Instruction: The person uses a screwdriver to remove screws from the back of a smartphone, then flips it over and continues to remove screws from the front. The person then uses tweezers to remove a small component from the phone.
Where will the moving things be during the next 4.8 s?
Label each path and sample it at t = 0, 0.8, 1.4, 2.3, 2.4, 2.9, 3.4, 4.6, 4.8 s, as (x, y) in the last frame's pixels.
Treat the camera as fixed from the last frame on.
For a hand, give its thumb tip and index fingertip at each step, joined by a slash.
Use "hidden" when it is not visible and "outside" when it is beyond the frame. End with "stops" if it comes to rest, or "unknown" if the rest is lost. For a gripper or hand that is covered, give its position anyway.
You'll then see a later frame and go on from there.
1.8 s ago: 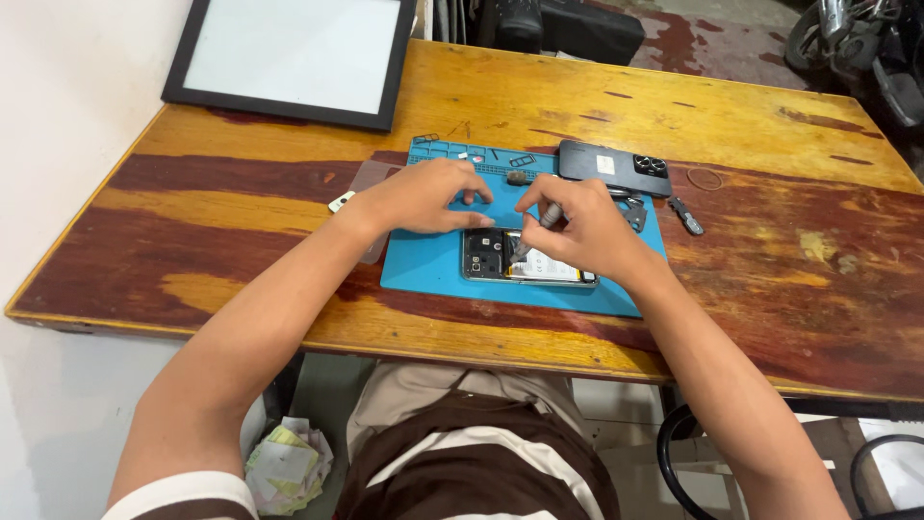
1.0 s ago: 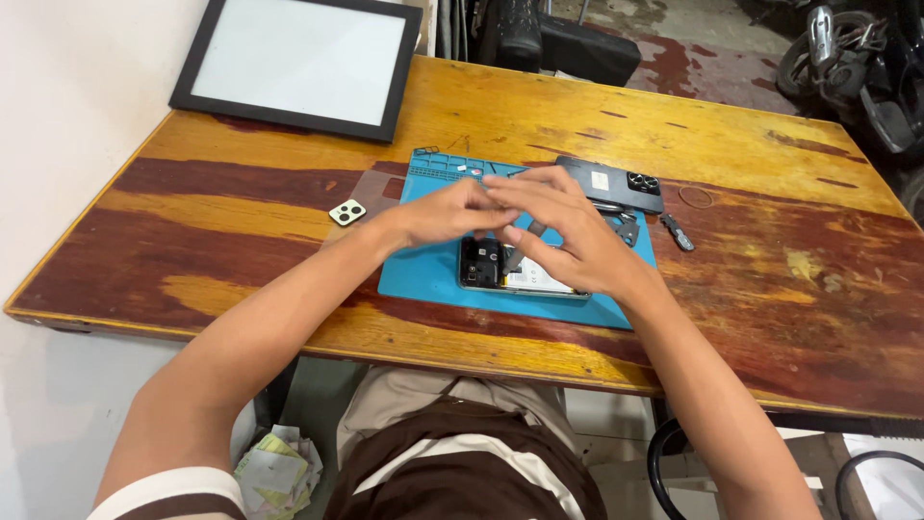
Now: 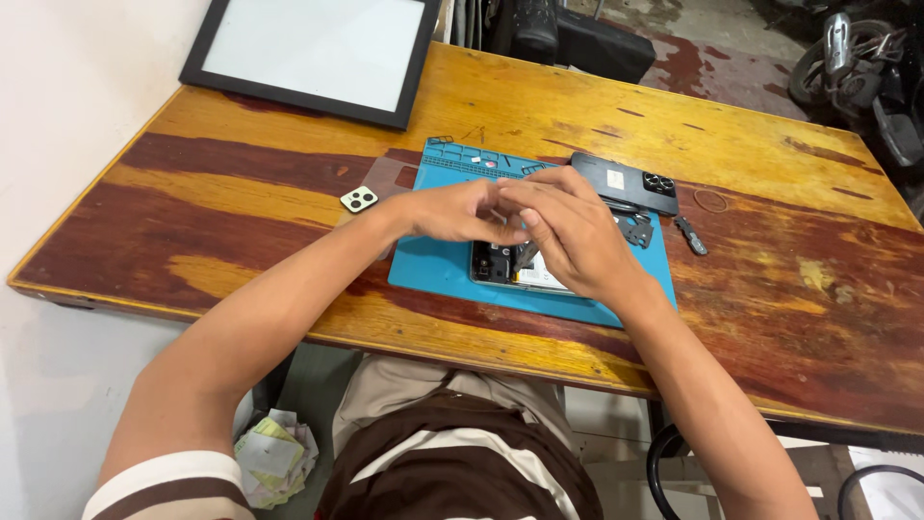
grey precision screwdriver: (536, 240) (570, 222) stops
left hand: (522, 239)/(536, 230) (501, 285)/(506, 279) (491, 266)/(505, 268) (499, 267)/(497, 268) (496, 266)/(497, 267) (505, 267)/(507, 264) (504, 278)/(503, 273) (505, 271)/(504, 269) (502, 269)/(499, 272)
right hand: (520, 214)/(505, 188) (581, 166)/(567, 179) (593, 161)/(575, 171) (588, 161)/(574, 172) stops

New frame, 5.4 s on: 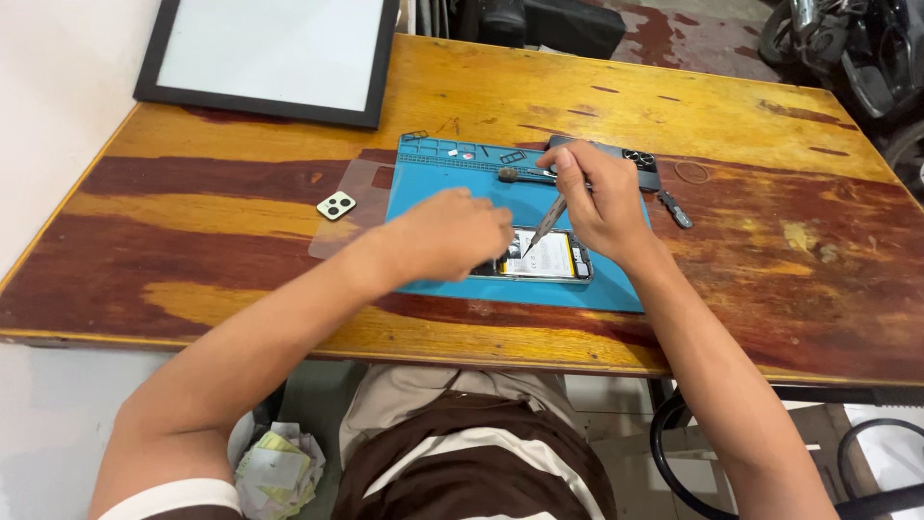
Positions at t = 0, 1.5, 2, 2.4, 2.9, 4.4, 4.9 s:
grey precision screwdriver: (556, 211) (520, 223) (519, 224) (517, 225) (519, 218) (516, 217) (505, 223)
left hand: (473, 251)/(485, 246) (503, 258)/(496, 251) (505, 258)/(495, 249) (504, 257)/(495, 250) (488, 250)/(489, 226) (475, 226)/(486, 218) (476, 227)/(482, 213)
right hand: (557, 152)/(545, 162) (509, 177)/(509, 183) (508, 177)/(510, 181) (503, 181)/(501, 185) (495, 212)/(493, 186) (505, 209)/(492, 189) (483, 228)/(475, 199)

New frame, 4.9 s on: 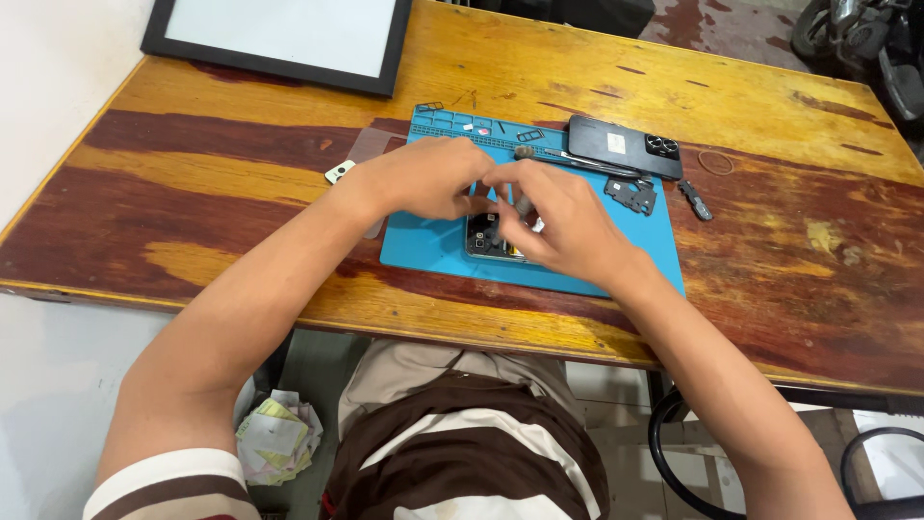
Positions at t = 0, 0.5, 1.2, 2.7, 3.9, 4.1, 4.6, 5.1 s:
grey precision screwdriver: (520, 209) (519, 208) (510, 214) (550, 194) stops
left hand: (488, 212)/(495, 198) (508, 187)/(533, 162) (504, 180)/(510, 187) (479, 255)/(480, 250) (480, 255)/(472, 249) (482, 251)/(472, 250) (479, 250)/(473, 247) (473, 215)/(477, 216)
right hand: (497, 213)/(489, 183) (509, 232)/(495, 165) (504, 191)/(488, 144) (555, 162)/(543, 149) stops

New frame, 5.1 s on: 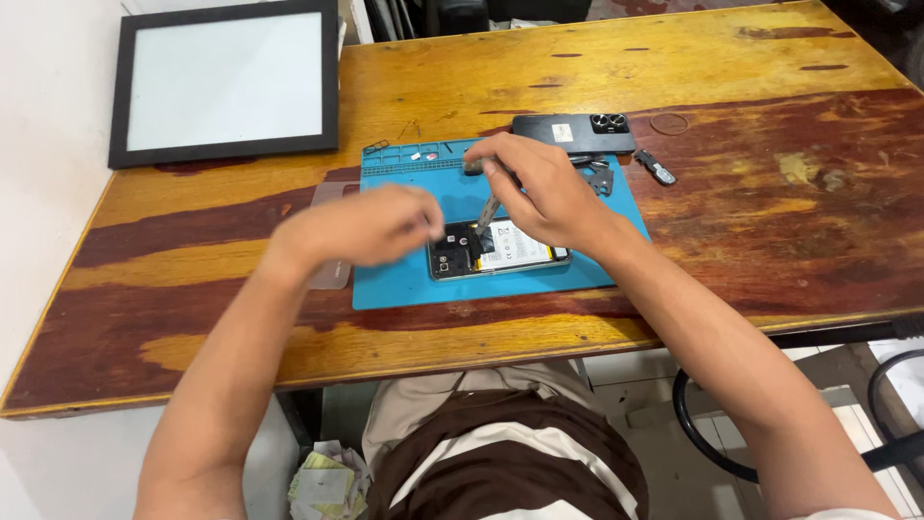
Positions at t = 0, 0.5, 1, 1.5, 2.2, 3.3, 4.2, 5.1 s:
grey precision screwdriver: (494, 202) (501, 188) (506, 183) (506, 185) (504, 192) (484, 211) stops
left hand: (431, 235)/(438, 234) (402, 180)/(400, 176) (445, 245)/(450, 238) (457, 270)/(462, 266) (451, 238)/(448, 233) (472, 251)/(464, 244) (473, 252)/(464, 246) (471, 262)/(448, 255)
right hand: (488, 165)/(473, 159) (498, 145)/(484, 141) (509, 133)/(494, 129) (507, 135)/(493, 131) (500, 147)/(486, 143) (476, 177)/(458, 173) (476, 177)/(457, 172) (463, 215)/(449, 193)

